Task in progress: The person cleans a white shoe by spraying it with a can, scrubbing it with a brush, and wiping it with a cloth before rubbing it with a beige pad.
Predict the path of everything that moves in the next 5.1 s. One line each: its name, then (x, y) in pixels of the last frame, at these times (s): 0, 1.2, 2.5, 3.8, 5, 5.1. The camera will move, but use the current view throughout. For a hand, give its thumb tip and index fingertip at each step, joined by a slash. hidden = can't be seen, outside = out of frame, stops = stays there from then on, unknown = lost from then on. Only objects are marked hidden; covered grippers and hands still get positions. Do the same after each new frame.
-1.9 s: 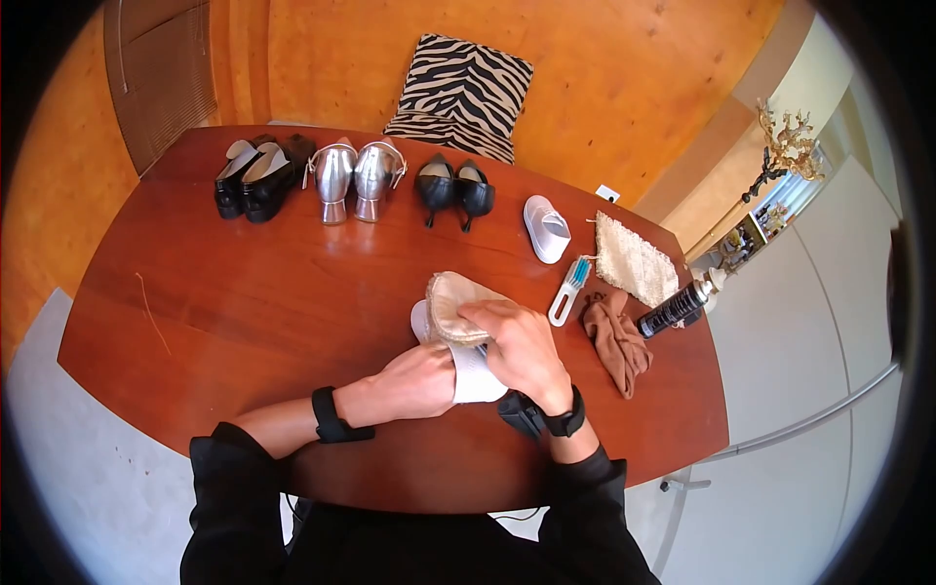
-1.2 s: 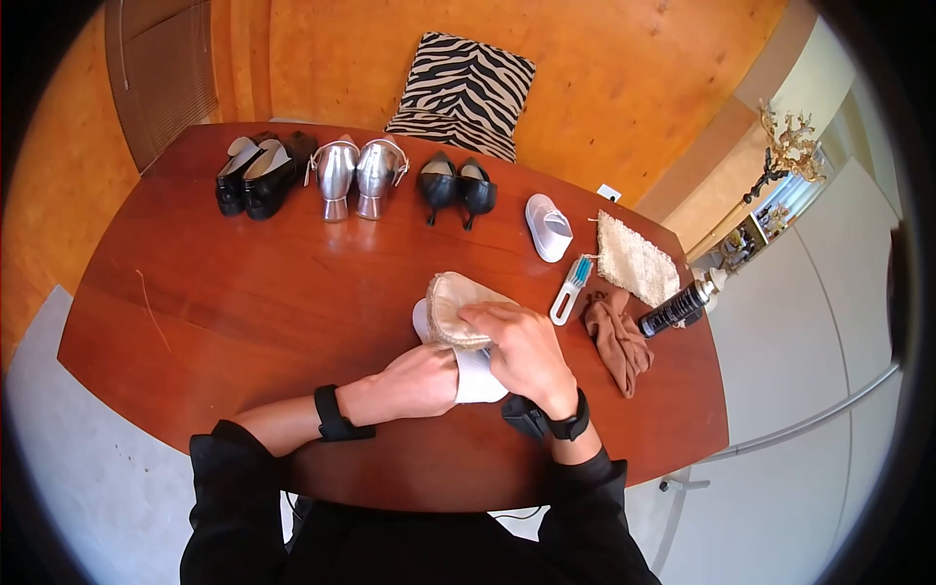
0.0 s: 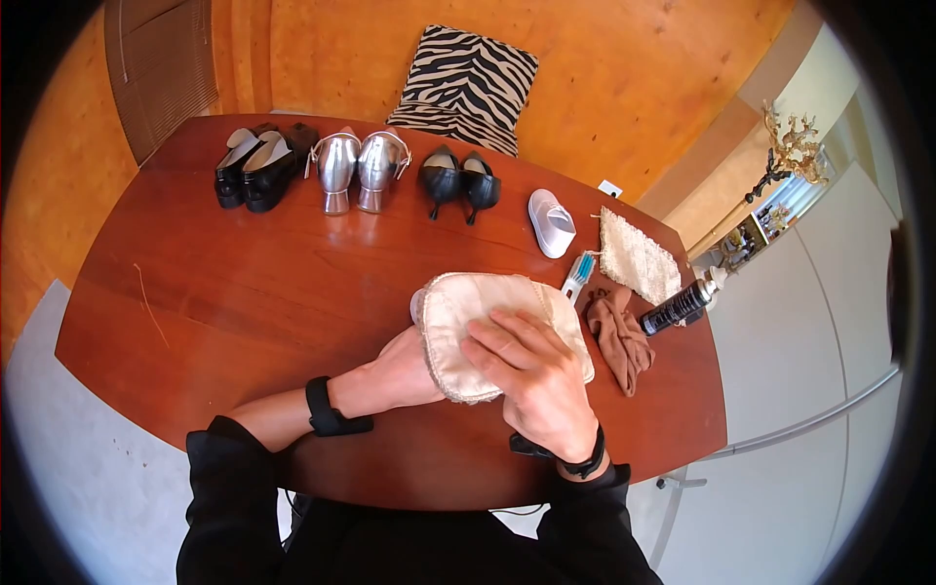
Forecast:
white lace-up sneaker: (417, 307) (396, 293) (408, 280) (400, 272) stops
beige polishing pad: (497, 333) (487, 298) (466, 292) (450, 302) (462, 294) (452, 298)
left hand: (484, 370)/(499, 340) (464, 348)/(473, 309) (447, 339)/(447, 314) (440, 336)/(439, 323) (433, 321)/(424, 316) (431, 323)/(424, 316)
right hand: (505, 376)/(476, 345) (482, 348)/(461, 321) (491, 334)/(465, 295) (488, 341)/(453, 306) (488, 336)/(468, 305) (484, 340)/(461, 306)

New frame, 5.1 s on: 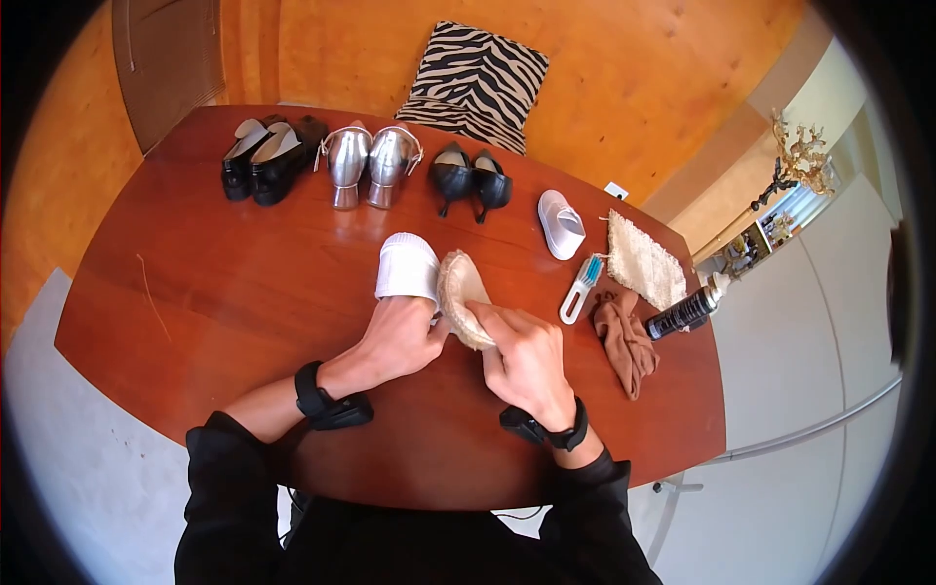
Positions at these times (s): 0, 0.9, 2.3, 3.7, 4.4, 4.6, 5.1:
white lace-up sneaker: (409, 272) (406, 274) (404, 272) (417, 273) (418, 280) (425, 276) (439, 264)
beige polishing pad: (465, 298) (469, 293) (464, 292) (482, 289) (493, 279) (498, 277) (507, 299)
left hand: (442, 323)/(434, 315) (450, 332)/(437, 327) (455, 329)/(436, 326) (424, 284)/(423, 299) (410, 253)/(433, 255) (412, 253)/(435, 255) (410, 243)/(432, 244)
right hand: (496, 342)/(474, 307) (493, 335)/(474, 303) (491, 333)/(471, 301) (501, 330)/(482, 300) (500, 317)/(478, 280) (511, 316)/(487, 278) (530, 334)/(519, 308)

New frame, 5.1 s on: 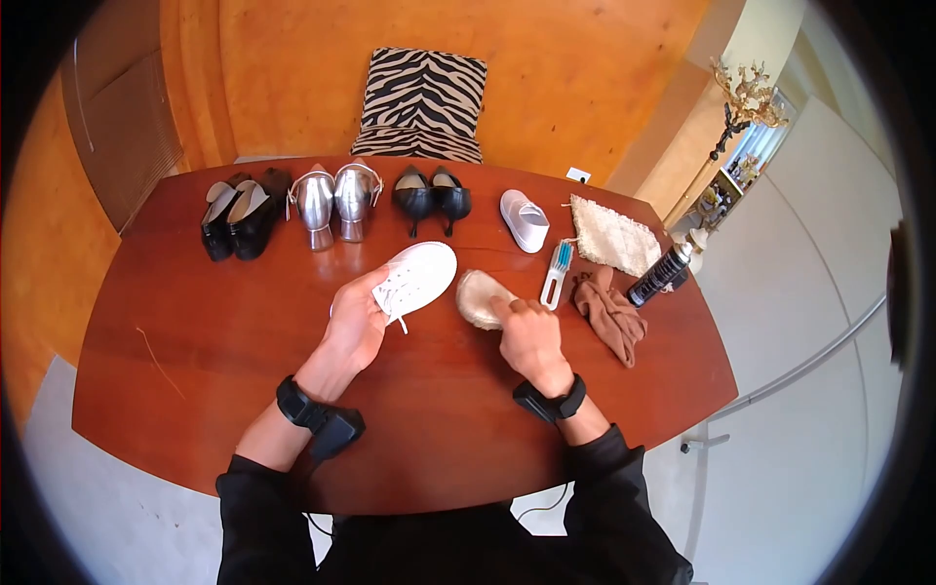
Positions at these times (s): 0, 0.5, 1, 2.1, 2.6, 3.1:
white lace-up sneaker: (414, 281) (421, 273) (436, 271) (421, 263) (432, 236) (548, 177)
beige polishing pad: (486, 300) (494, 329) (504, 336) stops
left hand: (384, 268)/(404, 265) (374, 257)/(407, 255) (351, 261)/(414, 259) (340, 257)/(402, 253) (398, 274)/(436, 278) (413, 290)/(431, 303)
right hand: (513, 327)/(497, 306) (450, 359)/(457, 333) (398, 347)/(431, 345) (408, 318)/(424, 326) (447, 305)/(457, 309) (574, 217)/(574, 226)

